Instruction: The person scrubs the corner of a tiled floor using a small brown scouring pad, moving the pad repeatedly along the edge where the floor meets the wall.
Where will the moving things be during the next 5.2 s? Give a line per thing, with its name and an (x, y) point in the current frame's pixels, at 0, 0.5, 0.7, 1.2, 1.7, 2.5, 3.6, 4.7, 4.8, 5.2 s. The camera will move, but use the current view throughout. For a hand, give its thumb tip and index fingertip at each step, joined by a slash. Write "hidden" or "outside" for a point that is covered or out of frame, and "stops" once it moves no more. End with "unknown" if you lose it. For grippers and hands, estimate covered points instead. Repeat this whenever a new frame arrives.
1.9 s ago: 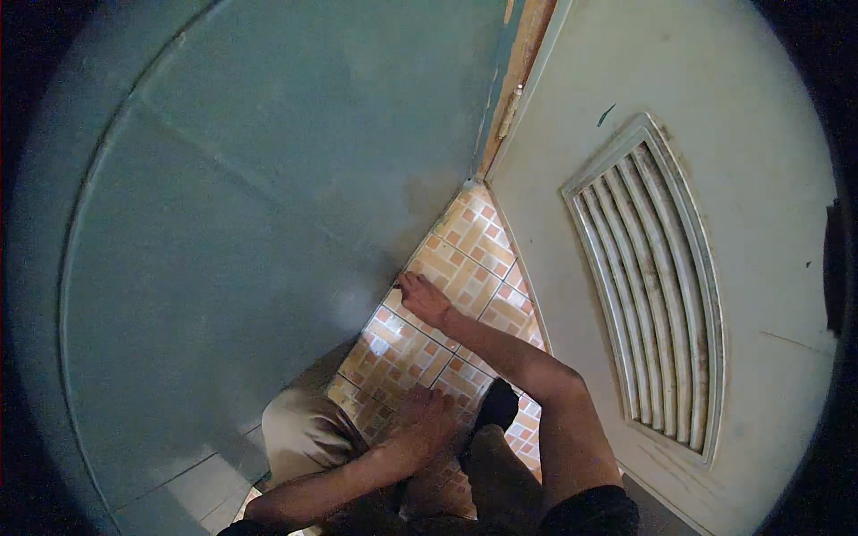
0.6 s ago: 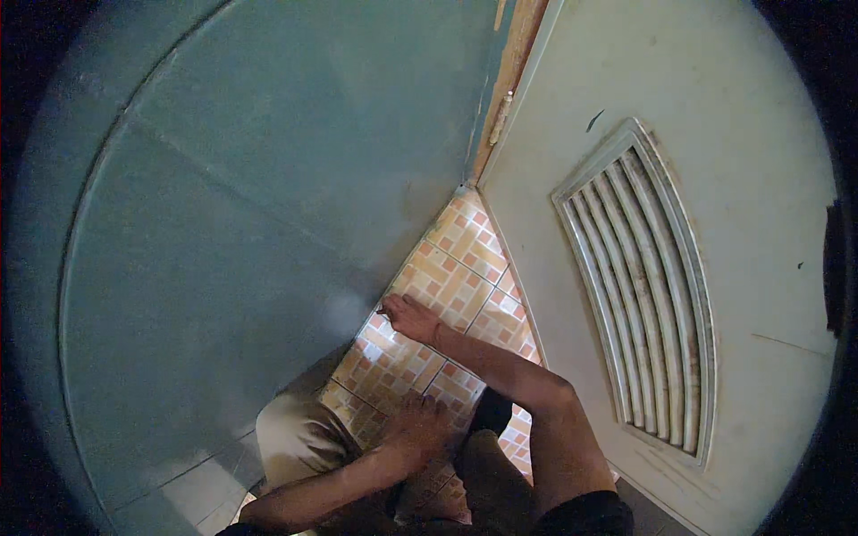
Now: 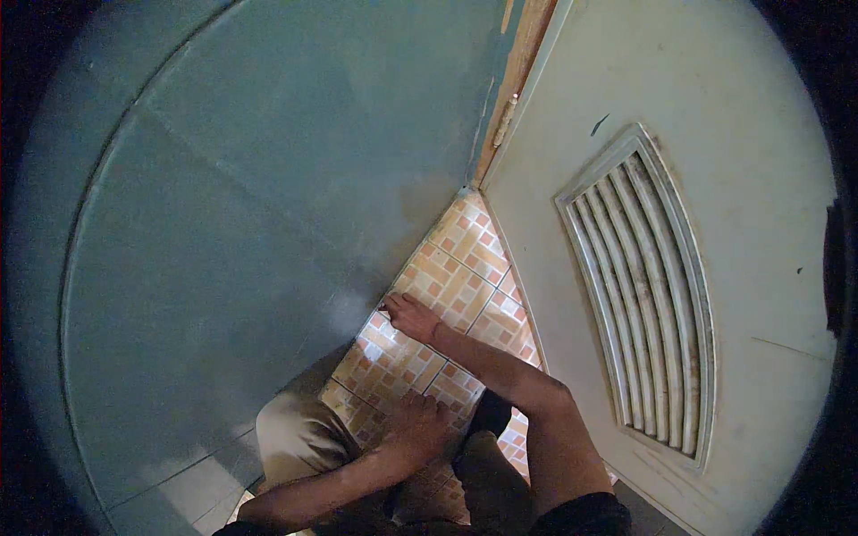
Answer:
small brown scouring pad: (385, 307) (399, 283) (384, 306) (400, 283) (404, 275) (392, 300) (383, 303) (414, 267) (406, 273) (395, 295)
right hand: (394, 316)/(390, 309) (406, 299)/(400, 287) (395, 319)/(390, 308) (405, 297)/(403, 289) (412, 289)/(409, 281) (401, 313)/(394, 305) (396, 319)/(395, 313) (415, 285)/(411, 274) (411, 289)/(406, 279) (406, 307)/(399, 300)

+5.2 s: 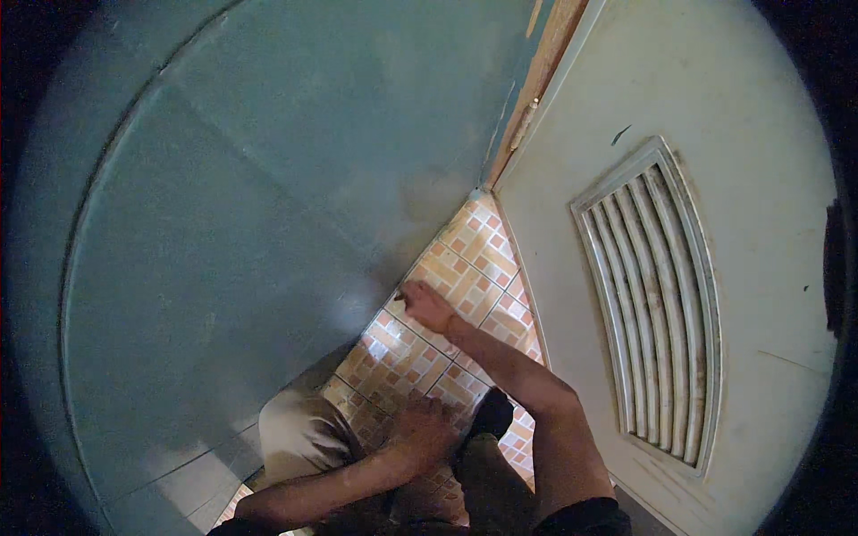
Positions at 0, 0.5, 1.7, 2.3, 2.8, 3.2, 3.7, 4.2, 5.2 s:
small brown scouring pad: (399, 295) (395, 296) (390, 310) (386, 311) (423, 258) (377, 317) (420, 258) (393, 297) (416, 262)
right hand: (410, 307)/(403, 299) (401, 313)/(400, 309) (397, 326)/(391, 318) (392, 326)/(384, 316) (427, 274)/(425, 264) (392, 334)/(387, 326) (425, 279)/(421, 265) (402, 312)/(394, 301) (421, 279)/(415, 268)

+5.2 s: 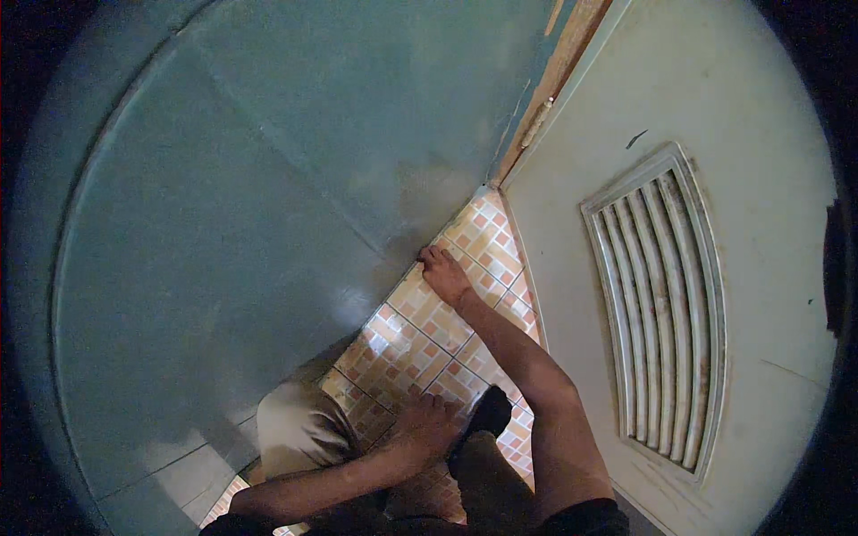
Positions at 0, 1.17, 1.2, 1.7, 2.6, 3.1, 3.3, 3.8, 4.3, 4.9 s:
small brown scouring pad: (422, 256) (403, 290) (407, 283) (410, 275) (411, 270) (397, 295) (420, 266) (422, 283) (418, 283) (415, 281)
right hand: (427, 273)/(422, 262) (410, 307)/(397, 296) (414, 299)/(404, 289) (420, 291)/(418, 285) (420, 289)/(415, 282) (411, 304)/(408, 298) (424, 284)/(420, 279) (420, 283)/(425, 285) (414, 280)/(425, 291) (416, 278)/(418, 292)

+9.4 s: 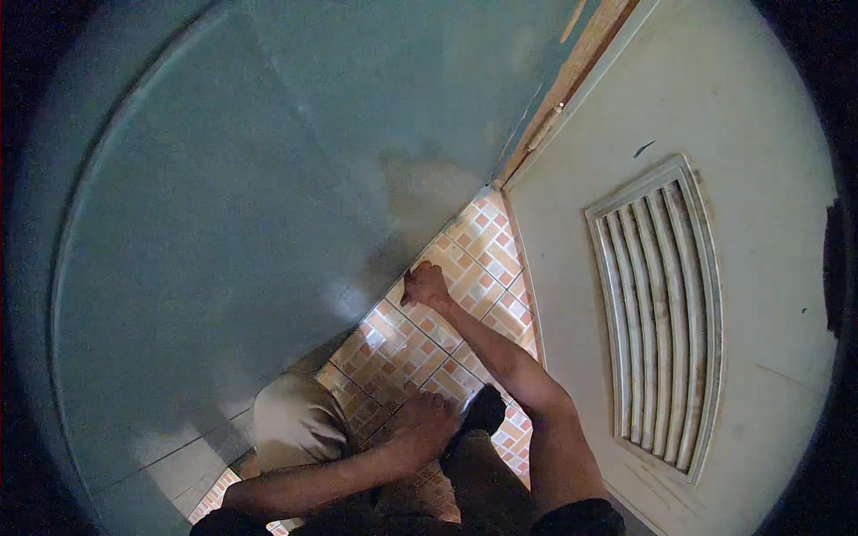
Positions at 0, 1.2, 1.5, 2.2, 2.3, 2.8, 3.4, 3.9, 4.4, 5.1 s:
small brown scouring pad: (409, 279) (438, 248) (433, 257) (408, 288) (404, 290) (408, 287) (412, 284) (404, 285) (426, 264) (430, 276)
right hand: (410, 274)/(417, 280) (433, 253)/(436, 258) (433, 262)/(442, 261) (411, 286)/(415, 287) (403, 288)/(409, 291) (404, 282)/(415, 287) (407, 279)/(419, 285) (402, 281)/(416, 287) (424, 264)/(435, 263) (436, 285)/(432, 273)

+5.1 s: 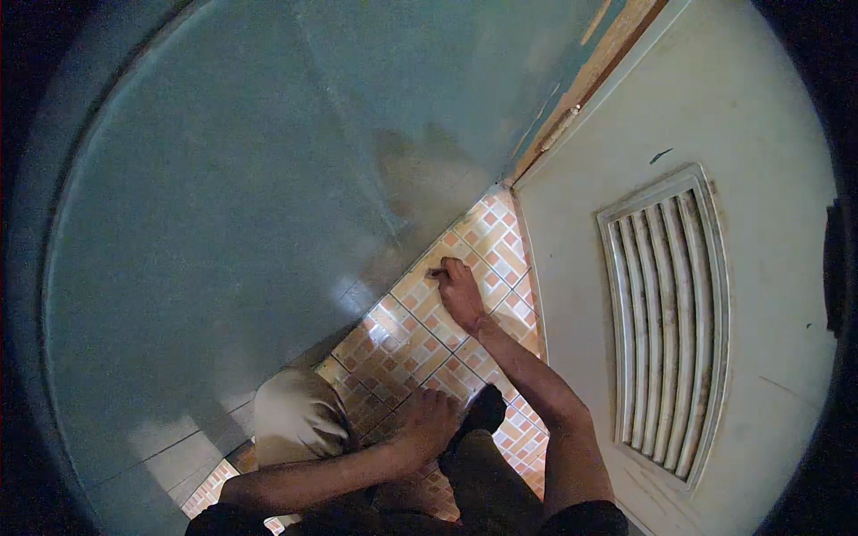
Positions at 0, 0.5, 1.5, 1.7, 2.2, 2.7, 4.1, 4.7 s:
small brown scouring pad: (437, 272) (440, 275) (433, 262) (440, 254) (430, 256) (420, 265) (427, 266) (423, 271)
right hand: (443, 281)/(439, 270) (434, 292)/(429, 276) (424, 304)/(417, 275) (422, 294)/(423, 263) (421, 296)/(420, 267) (411, 312)/(404, 281) (413, 306)/(417, 273) (405, 310)/(412, 275)

